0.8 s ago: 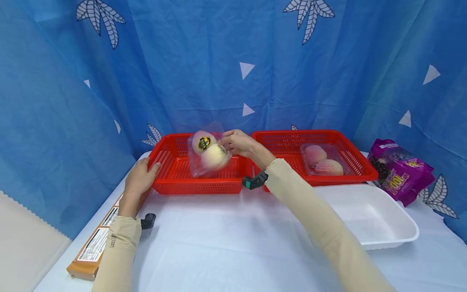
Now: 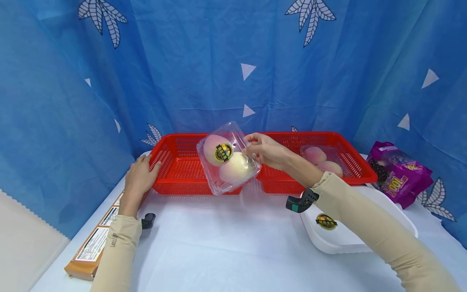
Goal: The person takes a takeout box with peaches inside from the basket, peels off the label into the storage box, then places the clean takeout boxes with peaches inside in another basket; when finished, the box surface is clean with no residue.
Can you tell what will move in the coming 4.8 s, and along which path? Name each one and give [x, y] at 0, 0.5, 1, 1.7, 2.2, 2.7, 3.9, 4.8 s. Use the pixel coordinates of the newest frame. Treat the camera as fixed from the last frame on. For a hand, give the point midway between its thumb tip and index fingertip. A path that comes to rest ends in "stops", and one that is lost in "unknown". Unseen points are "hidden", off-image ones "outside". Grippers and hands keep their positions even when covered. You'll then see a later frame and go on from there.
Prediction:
clear plastic box with two peaches: [228, 159] [242, 183] [254, 212] [263, 229] [262, 228] [261, 228] stops
black and gold label sticker: [223, 152] [239, 179] [255, 209] [264, 227] [264, 225] [263, 220] [261, 215] [261, 215]
left hand: [151, 160] [166, 153] [218, 165] [251, 206] [251, 210] [249, 208] stops
right hand: [243, 146] [259, 169] [267, 192] [268, 205] [266, 205] [265, 203] [260, 208] [260, 214]

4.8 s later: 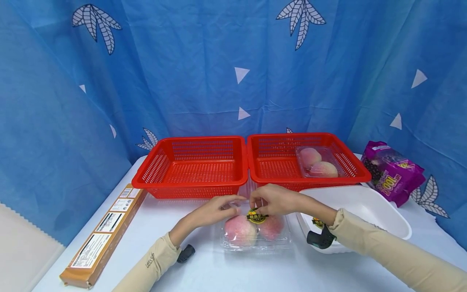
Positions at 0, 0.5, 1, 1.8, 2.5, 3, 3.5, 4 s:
black and gold label sticker: [257, 217] [257, 216] [257, 216] [260, 210] [279, 209] [299, 210] [323, 206] [339, 215]
right hand: [255, 215] [256, 213] [256, 211] [259, 204] [278, 204] [298, 204] [325, 202] [337, 211]

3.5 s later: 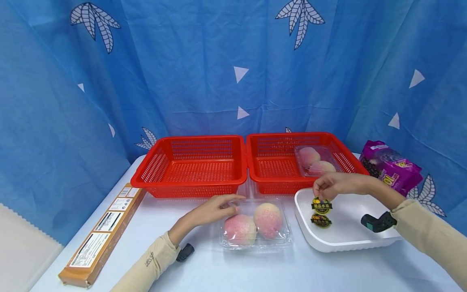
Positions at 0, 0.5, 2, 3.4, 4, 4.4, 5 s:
black and gold label sticker: [322, 205] [338, 214] [345, 219] [343, 218] [343, 218] hidden hidden
right hand: [323, 201] [336, 209] [342, 217] [328, 211] [286, 201] [257, 203] [250, 206]

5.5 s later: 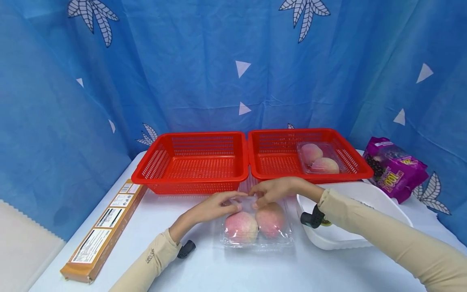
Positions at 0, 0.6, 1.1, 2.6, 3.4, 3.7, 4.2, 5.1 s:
clear plastic box with two peaches: [256, 223] [257, 227] [258, 231] [262, 245] [263, 236] [265, 222] [272, 207] [280, 181]
left hand: [244, 204] [246, 206] [246, 208] [252, 212] [251, 200] [246, 193] [239, 184] [246, 163]
right hand: [252, 205] [255, 209] [259, 214] [270, 224] [272, 218] [279, 209] [287, 197] [298, 171]

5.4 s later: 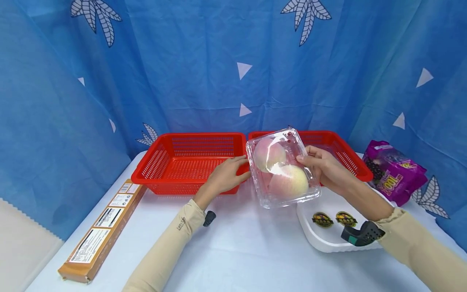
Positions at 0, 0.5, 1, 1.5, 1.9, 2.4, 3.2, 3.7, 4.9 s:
clear plastic box with two peaches: [282, 169] [288, 153] [286, 144] [284, 140] [282, 141] [283, 150] [281, 156] [279, 157] hidden
right hand: [298, 158] [303, 142] [303, 132] [298, 127] [292, 129] [292, 139] [294, 146] [290, 149] unknown

